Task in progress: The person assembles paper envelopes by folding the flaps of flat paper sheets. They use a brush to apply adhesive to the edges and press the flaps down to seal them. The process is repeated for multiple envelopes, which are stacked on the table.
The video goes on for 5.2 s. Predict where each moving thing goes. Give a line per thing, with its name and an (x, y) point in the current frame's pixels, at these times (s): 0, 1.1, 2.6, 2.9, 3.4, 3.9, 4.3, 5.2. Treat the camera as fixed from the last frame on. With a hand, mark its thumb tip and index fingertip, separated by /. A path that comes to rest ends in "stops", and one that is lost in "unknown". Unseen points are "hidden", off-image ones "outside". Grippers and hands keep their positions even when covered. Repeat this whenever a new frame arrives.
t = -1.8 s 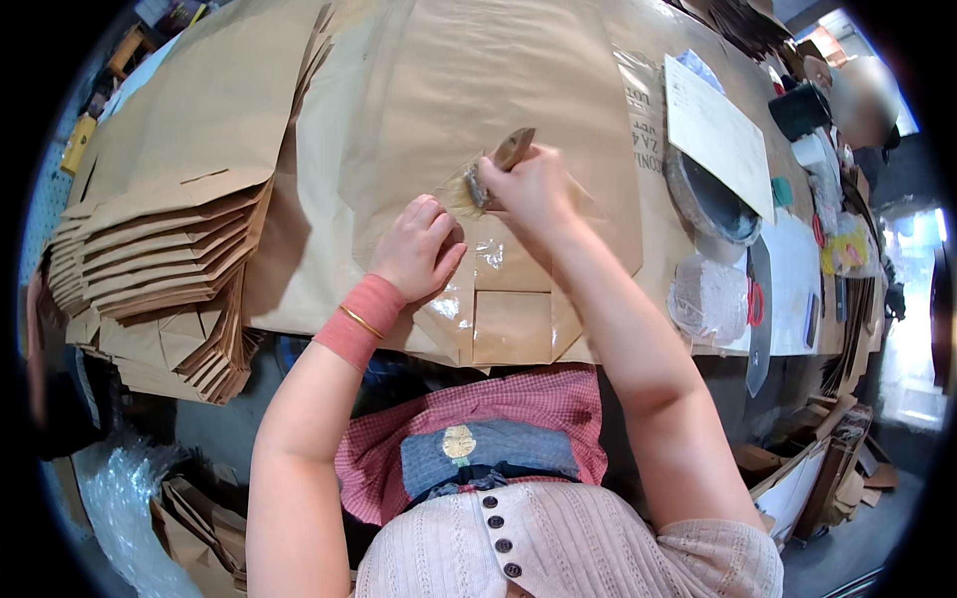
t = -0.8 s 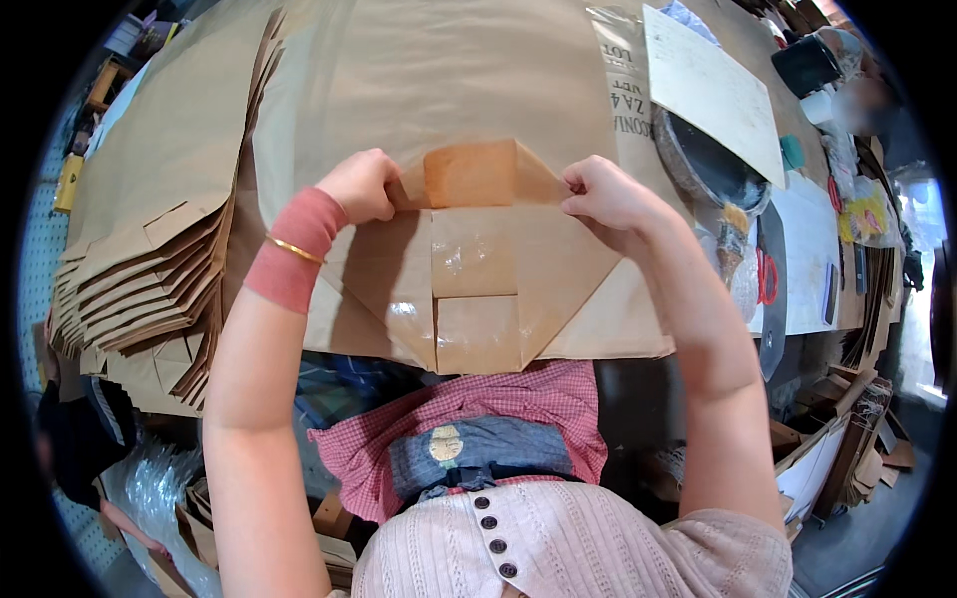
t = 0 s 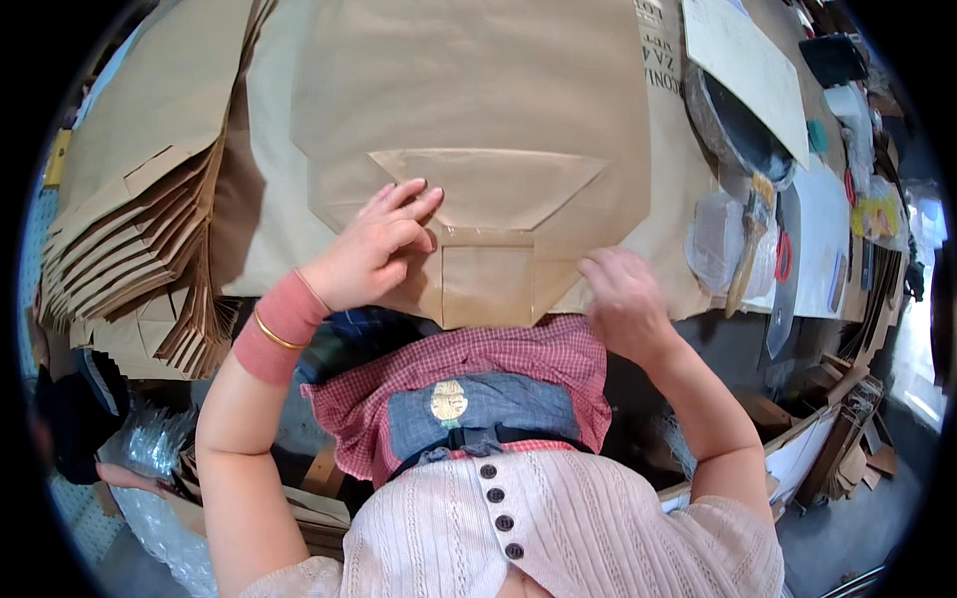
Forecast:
brown paper envelope: (478, 120) (485, 111) (145, 116) (167, 88) stops
brown paper envelope: hidden hidden (442, 58) (442, 103) (462, 162) (474, 158) (473, 153) (484, 169)
left hand: (393, 262)/(430, 243) (451, 210)/(438, 189) (114, 216)/(126, 200) (337, 193)/(348, 167) (389, 198)/(378, 180) (458, 280)/(460, 201) (412, 265)/(387, 185) (390, 190)/(403, 160)
right hand: (598, 289)/(581, 262) (548, 195)/(565, 177) (555, 252)/(542, 213) (591, 175)/(594, 140) (558, 181)/(567, 160) (501, 255)/(485, 195) (543, 258)/(560, 183) (404, 189)/(414, 190)

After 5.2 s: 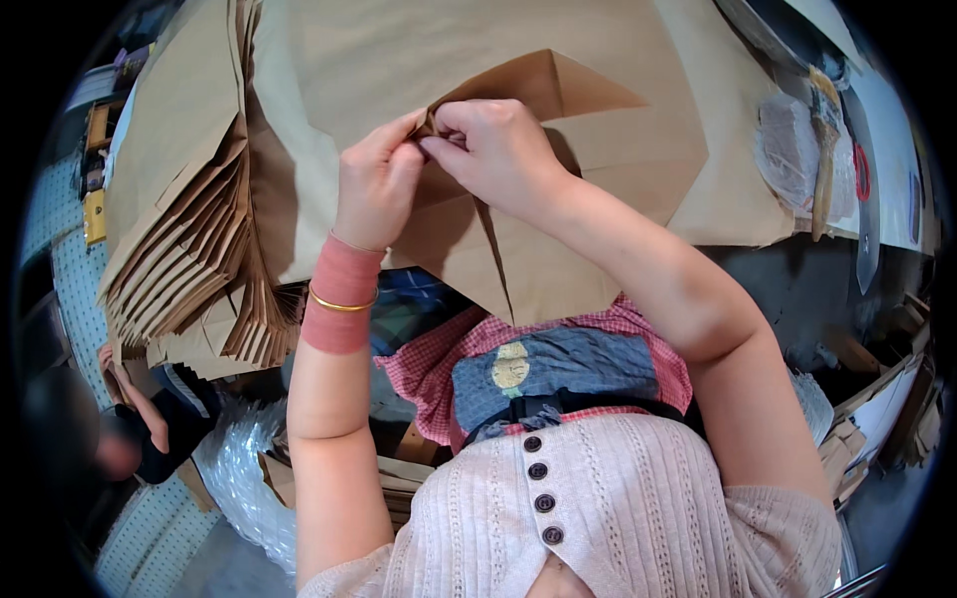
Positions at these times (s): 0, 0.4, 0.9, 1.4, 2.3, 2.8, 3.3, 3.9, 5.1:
brown paper envelope: (508, 105) (498, 110) (476, 112) (473, 113) (479, 118) (480, 121) (480, 127) (491, 125) (491, 123)
left hand: (413, 148)/(419, 116) (409, 141)/(426, 124) (424, 148)/(435, 130) (423, 153)/(433, 132) (428, 147)/(435, 139) (425, 145)/(430, 138) (426, 146)/(428, 137) (423, 137)/(440, 117) (424, 137)/(429, 126)
right hand: (426, 143)/(439, 143) (443, 162)/(452, 159) (492, 94)/(504, 85) (488, 116)/(499, 110) (489, 94)/(492, 90) (464, 144)/(467, 145) (462, 140)/(455, 137) (457, 141)/(454, 121) (436, 154)/(446, 149)

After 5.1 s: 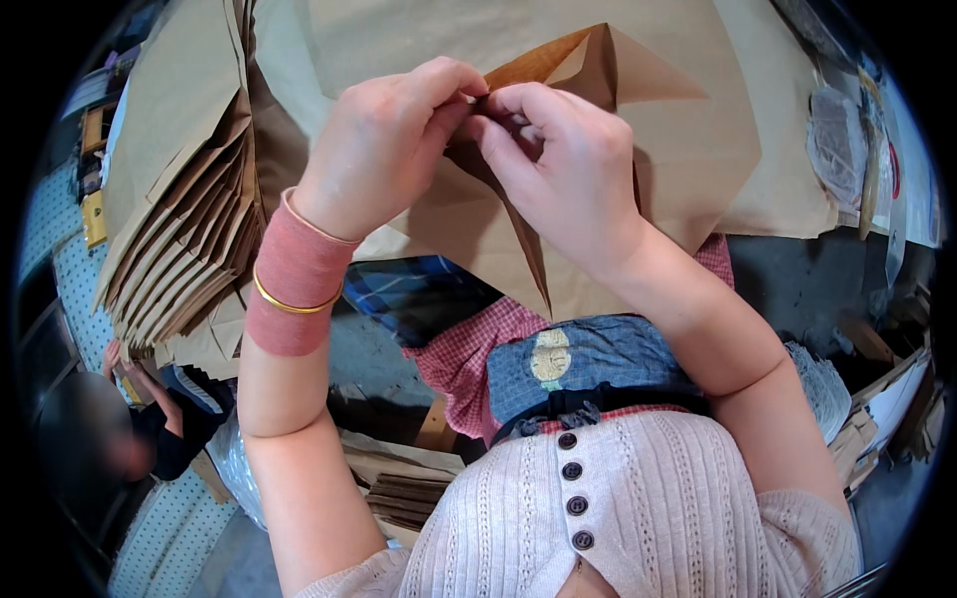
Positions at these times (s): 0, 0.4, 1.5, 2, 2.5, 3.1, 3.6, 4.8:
brown paper envelope: (546, 90) (540, 92) (532, 102) (520, 101) (514, 92) (499, 85) (506, 95) (509, 103)
left hand: (465, 102)/(472, 90) (464, 103)/(471, 94) (463, 107)/(471, 99) (468, 114)/(469, 107) (464, 109)/(470, 107) (471, 118)/(470, 115) (472, 125)/(470, 119) (473, 135)/(469, 129)
right hand: (482, 122)/(493, 117) (485, 120)/(490, 121) (504, 124)/(510, 93) (502, 108)/(504, 108) (505, 119)/(513, 126) (511, 134)/(507, 124) (516, 145)/(512, 135) (514, 163)/(513, 153)

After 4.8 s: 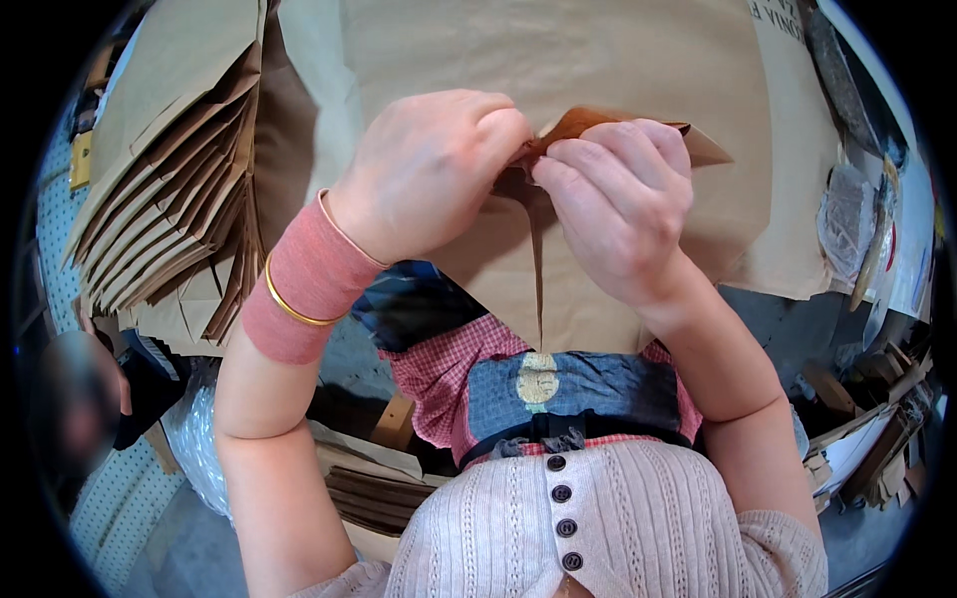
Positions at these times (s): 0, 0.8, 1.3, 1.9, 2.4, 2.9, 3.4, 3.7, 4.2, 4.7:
left hand: (509, 145)/(507, 137) (488, 159)/(503, 144) (503, 153)/(505, 146) (502, 150)/(508, 141) (487, 148)/(493, 145) (481, 145)/(494, 139) (493, 135)/(500, 135) (495, 139)/(503, 137) (499, 145)/(493, 137) (501, 134)/(499, 132)
right hand: (547, 185)/(551, 175) (554, 178)/(557, 171) (550, 184)/(557, 175) (551, 188)/(554, 175) (548, 198)/(554, 191) (551, 203)/(551, 191) (547, 198)/(543, 179) (554, 214)/(551, 196) (549, 203)/(553, 197) (548, 213)/(547, 194)

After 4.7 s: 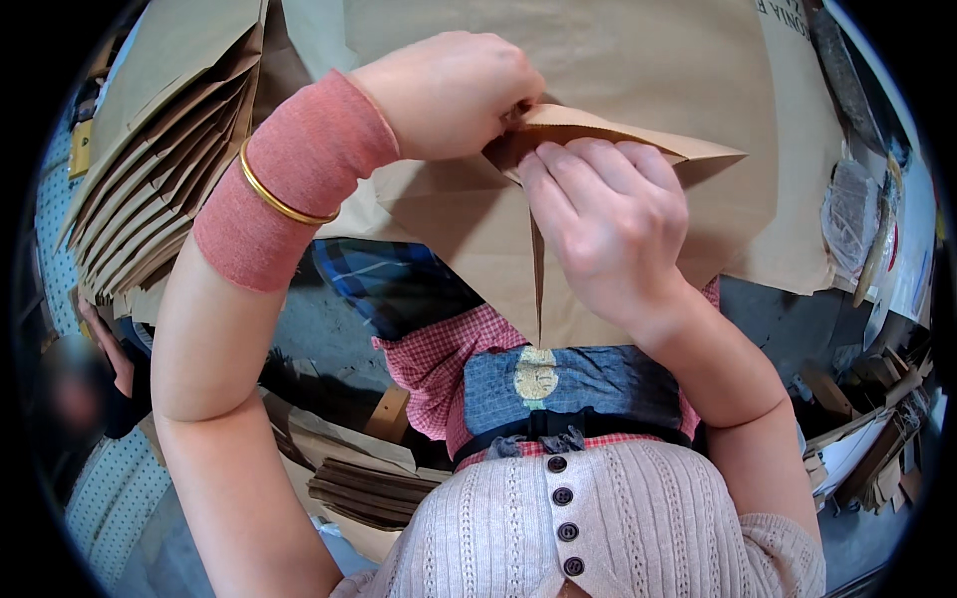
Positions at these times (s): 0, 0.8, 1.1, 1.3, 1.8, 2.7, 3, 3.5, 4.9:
left hand: (503, 114)/(501, 113) (508, 118)/(499, 109) (516, 123)/(499, 114) (510, 129)/(492, 121) (501, 135)/(492, 125) (501, 122)/(493, 109) (500, 121)/(493, 112) (496, 123)/(486, 111) (511, 115)/(503, 105)

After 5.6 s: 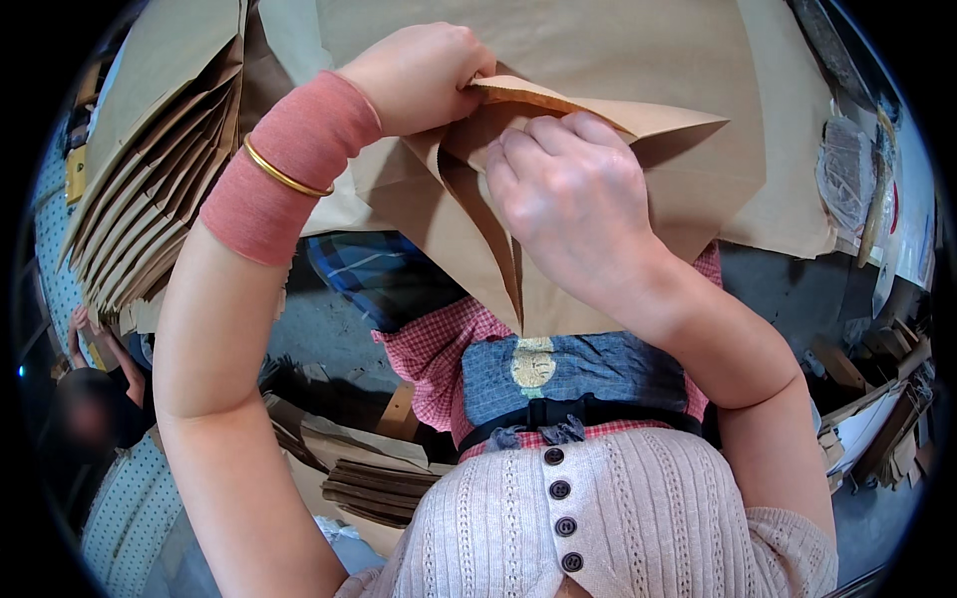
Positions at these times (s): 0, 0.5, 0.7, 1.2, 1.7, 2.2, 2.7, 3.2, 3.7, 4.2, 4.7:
wooden-handled glue brush: (876, 187) (876, 187) (876, 187) (876, 187) (876, 187) (876, 187) (876, 187) (876, 187) hidden hidden (803, 120)
brown paper envelope: (546, 102) (546, 93) (542, 90) (538, 86) (539, 56) (533, 41) (522, 12) outside outside outside (537, 4)
left hand: (474, 95)/(463, 89) (469, 88)/(462, 76) (470, 92)/(461, 80) (485, 87)/(479, 79) (509, 21)/outside (476, 164)/(473, 143) (457, 149)/(486, 104) (484, 148)/(475, 121) (449, 196)/(445, 166) (468, 213)/(439, 68) (509, 200)/(452, 22)
right hand: (515, 182)/(515, 176) (523, 194)/(518, 175) (521, 194)/(521, 179) (526, 197)/(524, 182) (562, 223)/(542, 147) (653, 183)/(612, 129) (700, 176)/(676, 156) (787, 155)/(780, 110) unknown

